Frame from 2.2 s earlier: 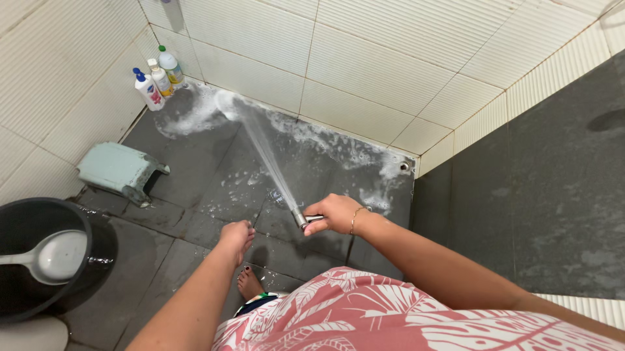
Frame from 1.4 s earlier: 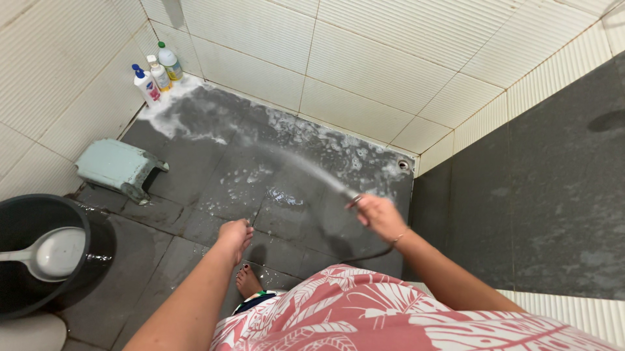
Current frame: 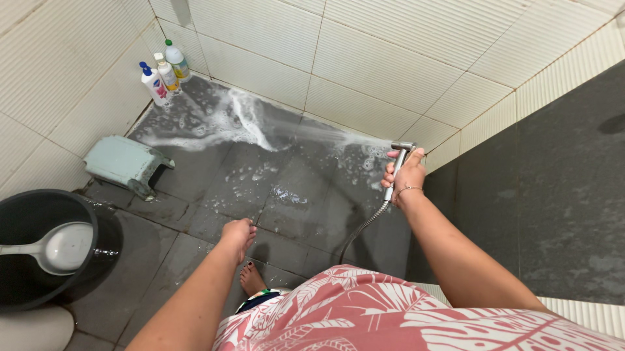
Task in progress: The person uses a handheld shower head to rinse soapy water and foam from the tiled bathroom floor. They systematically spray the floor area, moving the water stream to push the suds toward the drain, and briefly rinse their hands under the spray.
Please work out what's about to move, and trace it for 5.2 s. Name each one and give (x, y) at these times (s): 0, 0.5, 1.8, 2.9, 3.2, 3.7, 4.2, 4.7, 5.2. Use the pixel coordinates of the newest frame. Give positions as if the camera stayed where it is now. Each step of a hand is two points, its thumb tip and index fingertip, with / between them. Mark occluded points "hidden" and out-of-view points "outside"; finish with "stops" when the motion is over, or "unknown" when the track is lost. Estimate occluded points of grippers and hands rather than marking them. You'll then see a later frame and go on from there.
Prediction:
chrome handheld sprayer with hose: (398, 165) (382, 170) (389, 156) (336, 181) (355, 180) (392, 161) (374, 164) (356, 168) (340, 186)
right hand: (424, 149)/(391, 157) (403, 152)/(372, 164) (416, 141)/(381, 148) (352, 159)/(326, 178) (369, 157)/(346, 178) (416, 146)/(387, 157) (401, 149)/(370, 157) (379, 150)/(351, 161) (352, 163)/(331, 184)

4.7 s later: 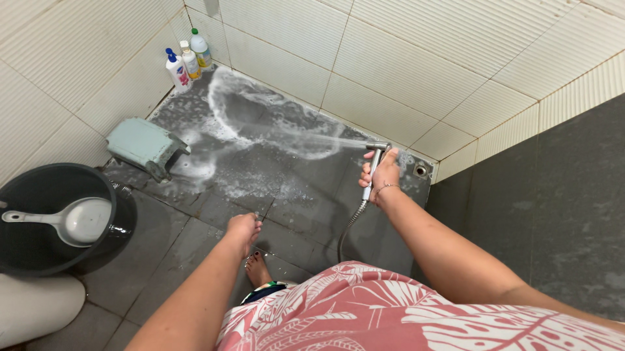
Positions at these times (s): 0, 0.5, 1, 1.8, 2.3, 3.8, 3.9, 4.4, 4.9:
chrome handheld sprayer with hose: (374, 165) (356, 181) (370, 183) (419, 186) (479, 216) (440, 202) (431, 201) (472, 211) (473, 209)
right hand: (398, 148)/(369, 158) (370, 159)/(347, 178) (388, 161)/(363, 178) (426, 178)/(417, 188) (507, 219)/(473, 217) (468, 200)/(438, 199) (458, 196)/(431, 197) (501, 204)/(467, 212) (503, 208)/(471, 209)

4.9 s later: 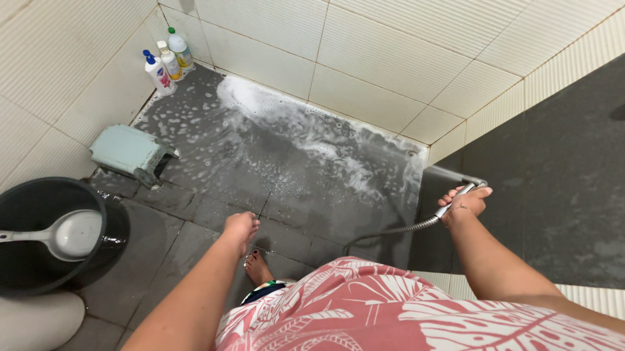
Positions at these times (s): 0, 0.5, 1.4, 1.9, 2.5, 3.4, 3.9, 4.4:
chrome handheld sprayer with hose: (463, 192) (425, 201) (435, 189) (406, 175) (408, 180) (423, 184) (391, 165) (387, 168)
left hand: (253, 215)/(255, 216) (252, 217)/(255, 218) (252, 217)/(254, 219) (249, 218)/(252, 220) (247, 219)/(249, 219) (248, 218)/(250, 219) (242, 222)/(244, 223) (243, 221)/(246, 222)
right hand: (492, 189)/(461, 192) (440, 185)/(419, 200) (463, 185)/(433, 185) (432, 169)/(404, 171) (434, 171)/(406, 176) (449, 185)/(422, 180) (418, 159)/(393, 160) (413, 157)/(387, 162)

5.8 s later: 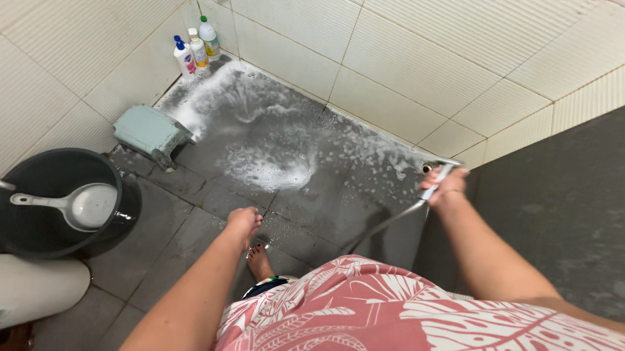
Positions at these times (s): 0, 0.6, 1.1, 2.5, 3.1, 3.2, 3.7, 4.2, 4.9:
chrome handheld sprayer with hose: (439, 177) (432, 198) (387, 198) (406, 173) (386, 164) (385, 162) (371, 163) (366, 164) (369, 173)
left hand: (255, 210)/(257, 212) (260, 210)/(261, 211) (253, 214)/(255, 215) (249, 215)/(251, 215) (243, 217)/(246, 218) (243, 218)/(245, 218) (247, 216)/(249, 216) (245, 218)/(247, 219) (248, 214)/(248, 213)
right hand: (468, 168)/(439, 172) (454, 188)/(428, 195) (402, 181)/(382, 196) (434, 170)/(406, 169) (413, 155)/(387, 158) (411, 154)/(384, 157) (394, 151)/(370, 158) (388, 149)/(364, 159) (384, 152)/(364, 169)

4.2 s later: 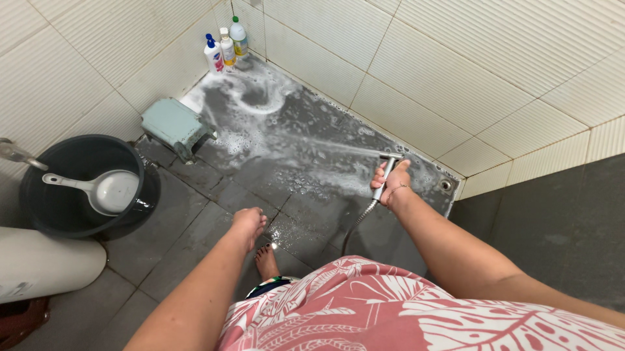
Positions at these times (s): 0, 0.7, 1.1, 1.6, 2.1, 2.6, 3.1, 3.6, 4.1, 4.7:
chrome handheld sprayer with hose: (386, 172) (387, 181) (420, 186) (461, 187) (428, 178) (407, 173) (415, 173) (398, 179) (444, 180) (424, 178)
left hand: (260, 211)/(262, 212) (265, 207)/(264, 206) (310, 208)/(292, 167) (321, 208)/(302, 164) (321, 210)/(303, 167) (320, 210)/(302, 166) (314, 212)/(294, 169) (315, 213)/(296, 171) (315, 213)/(296, 172) (312, 213)/(291, 173)
right hand: (409, 160)/(384, 166) (405, 163)/(383, 177) (444, 170)/(417, 183) (495, 181)/(461, 185) (460, 169)/(428, 173) (436, 159)/(406, 165) (443, 160)/(412, 167) (420, 158)/(394, 174) (468, 169)/(437, 183) (457, 167)/(425, 174)

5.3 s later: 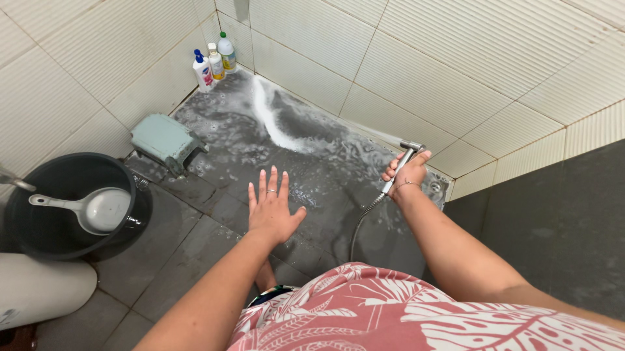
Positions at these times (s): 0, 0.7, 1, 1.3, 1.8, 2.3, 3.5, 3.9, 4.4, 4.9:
chrome handheld sprayer with hose: (401, 164) (389, 164) (393, 160) (385, 159) (384, 161) (371, 173) (441, 315) (446, 336) (466, 307) (489, 266)
right hand: (431, 152)/(401, 159) (415, 150)/(386, 159) (422, 148)/(392, 156) (411, 143)/(383, 154) (407, 145)/(380, 157) (384, 151)/(365, 171) (435, 313)/(439, 324) (443, 331)/(444, 345) (460, 302)/(458, 314) (483, 258)/(483, 267)

